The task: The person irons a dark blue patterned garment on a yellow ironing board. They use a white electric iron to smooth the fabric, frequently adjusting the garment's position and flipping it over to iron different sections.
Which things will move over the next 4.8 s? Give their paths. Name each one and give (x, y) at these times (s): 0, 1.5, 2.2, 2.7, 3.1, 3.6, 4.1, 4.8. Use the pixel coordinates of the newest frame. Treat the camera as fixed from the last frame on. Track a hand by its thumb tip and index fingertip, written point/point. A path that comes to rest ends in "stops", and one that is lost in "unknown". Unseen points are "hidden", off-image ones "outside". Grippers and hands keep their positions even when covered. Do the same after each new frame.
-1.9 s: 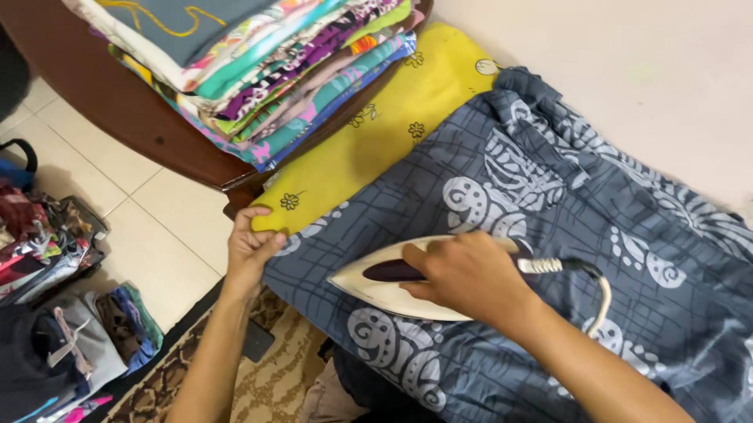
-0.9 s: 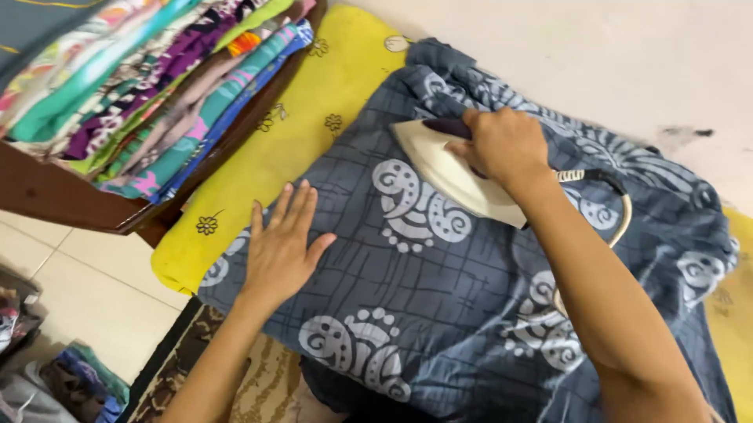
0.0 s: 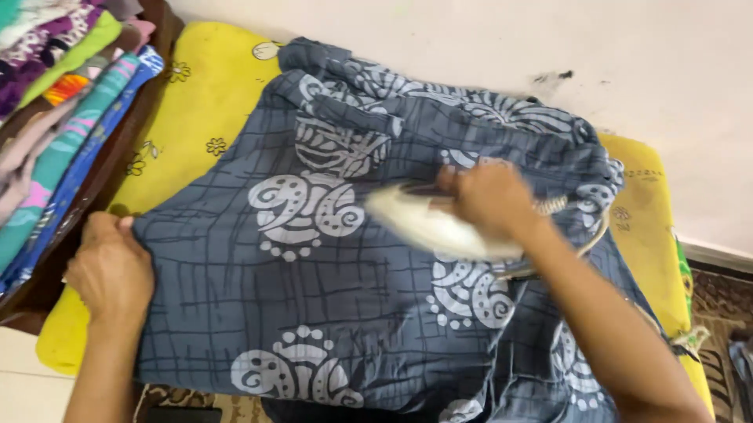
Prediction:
white and purple electric iron: (447, 223) outside (678, 223) stops
dark blue patterned garment: (382, 247) hidden (416, 253) (424, 250) (425, 224) (413, 179) (390, 217) (412, 212)
right hand: (433, 195)/(442, 190) (739, 243)/outside (587, 221)/(599, 201) (579, 227)/(590, 195) (616, 108)/(619, 103) (578, 106)/(599, 83) (666, 278)/(671, 284) (695, 251)/(678, 236)

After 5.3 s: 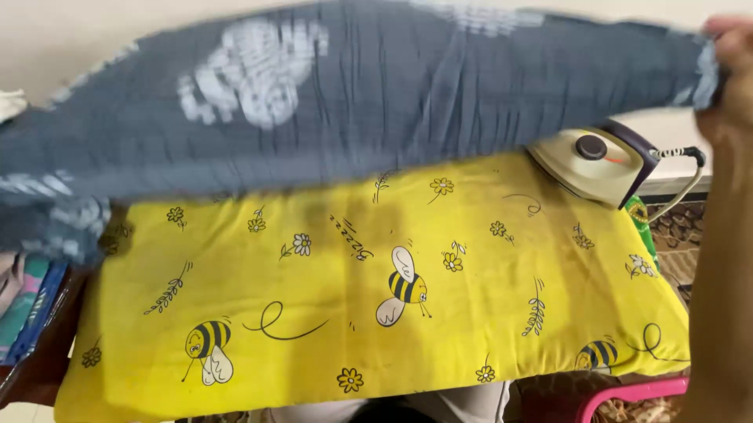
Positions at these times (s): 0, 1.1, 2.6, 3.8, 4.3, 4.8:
dark blue patterned garment: (353, 100) (354, 239) (351, 229) (343, 227) (342, 225) (330, 231)
left hand: (11, 201)/(29, 184) (206, 186)/(199, 168) (201, 137)/(195, 116) (511, 169)/(506, 138) (541, 175)/(526, 145) (622, 307)/(629, 269)
right hand: (718, 38)/(713, 26) (514, 113)/(517, 116) (456, 91)/(467, 72) (620, 255)/(629, 260) (656, 260)/(647, 253) (628, 142)/(639, 113)

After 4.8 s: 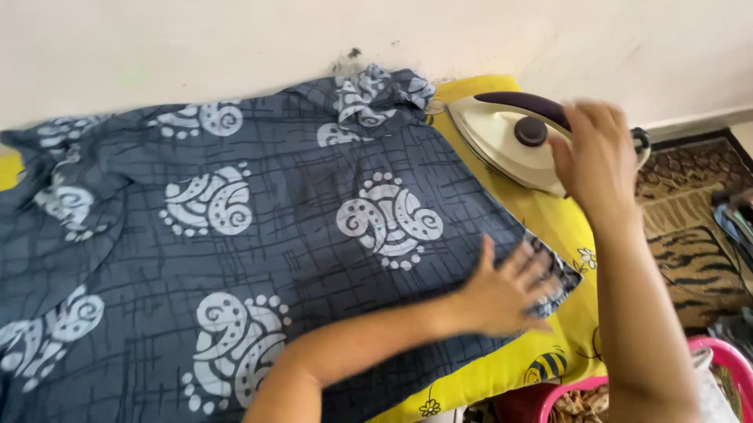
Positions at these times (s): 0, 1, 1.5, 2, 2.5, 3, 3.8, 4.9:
white and purple electric iron: (524, 141) (472, 166) (528, 293) (480, 257) (492, 222) (472, 194) (549, 290) (442, 301)
left hand: (557, 329)/(566, 278) (408, 374)/(408, 381) (409, 377)/(408, 385) (399, 363)/(393, 362) (410, 135)/(417, 121) (423, 117)/(428, 124) outside/(124, 401) outside
right hand: (557, 138)/(566, 105) (448, 129)/(485, 121) (493, 253)/(544, 263) (454, 227)/(506, 224) (470, 187)/(504, 178) (451, 161)/(483, 147) (540, 313)/(573, 284) (420, 318)/(446, 282)

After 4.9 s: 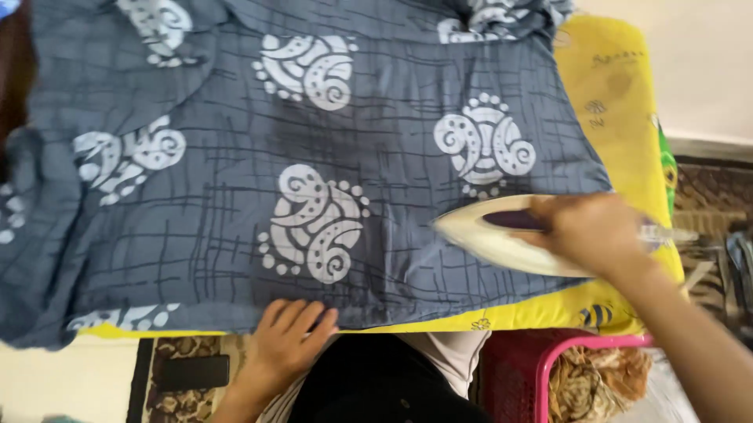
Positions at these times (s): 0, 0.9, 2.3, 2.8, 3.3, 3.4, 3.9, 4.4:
white and purple electric iron: (524, 235) (526, 263) (336, 214) (258, 254) (273, 173) (261, 232) (532, 275) (421, 56)
left hand: (336, 327)/(333, 315) (260, 310)/(281, 295) (162, 308)/(172, 296) (123, 308)/(130, 287) (83, 340)/(101, 319) (89, 339)/(103, 318) (103, 342)/(111, 309) (100, 339)/(107, 314)
right hand: (512, 242)/(541, 217) (519, 245)/(561, 235) (320, 202)/(347, 177) (251, 256)/(262, 227) (271, 135)/(286, 140) (246, 216)/(274, 205) (532, 275)/(564, 262) (396, 21)/(437, 2)

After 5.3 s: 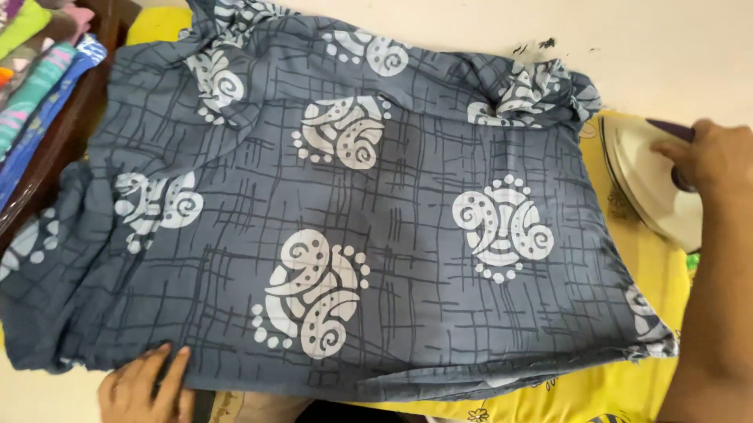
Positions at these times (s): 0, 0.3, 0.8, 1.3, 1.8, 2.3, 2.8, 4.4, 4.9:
dark blue patterned garment: (335, 206) (335, 206) (400, 225) (447, 243) (409, 200) (418, 200) (415, 215) (392, 216) (374, 216)
left hand: (175, 381)/(184, 348) (230, 383)/(247, 341) (375, 382)/(401, 369) (299, 202)/(295, 185) (224, 43)/(227, 40) (249, 38)/(222, 4) (221, 117)/(199, 110) (103, 297)/(95, 303) (95, 296)/(90, 304)
right hand: (650, 146)/(700, 147) (600, 229)/(639, 238) unknown

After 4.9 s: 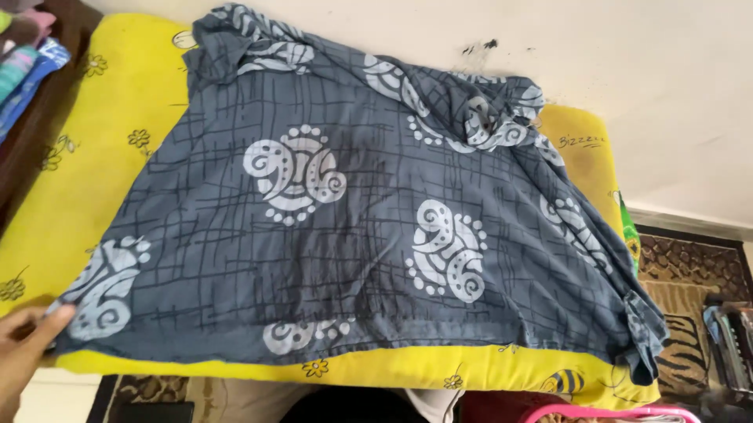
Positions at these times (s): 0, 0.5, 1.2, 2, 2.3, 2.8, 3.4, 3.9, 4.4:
white and purple electric iron: hidden hidden (380, 303) (395, 177) (357, 193) (296, 172) (201, 127) (172, 165) (185, 208)
dark blue patterned garment: (353, 211) (356, 218) (352, 210) (356, 229) (356, 229) (353, 221) (330, 212) stops
left hand: (71, 307)/(66, 317) (69, 293)/(62, 301) (59, 307)/(57, 314) (74, 226)/(66, 236) (216, 103)/(192, 99) (171, 51)/(149, 38) (144, 196)/(118, 163) (109, 203)/(85, 172) (89, 289)/(48, 224)

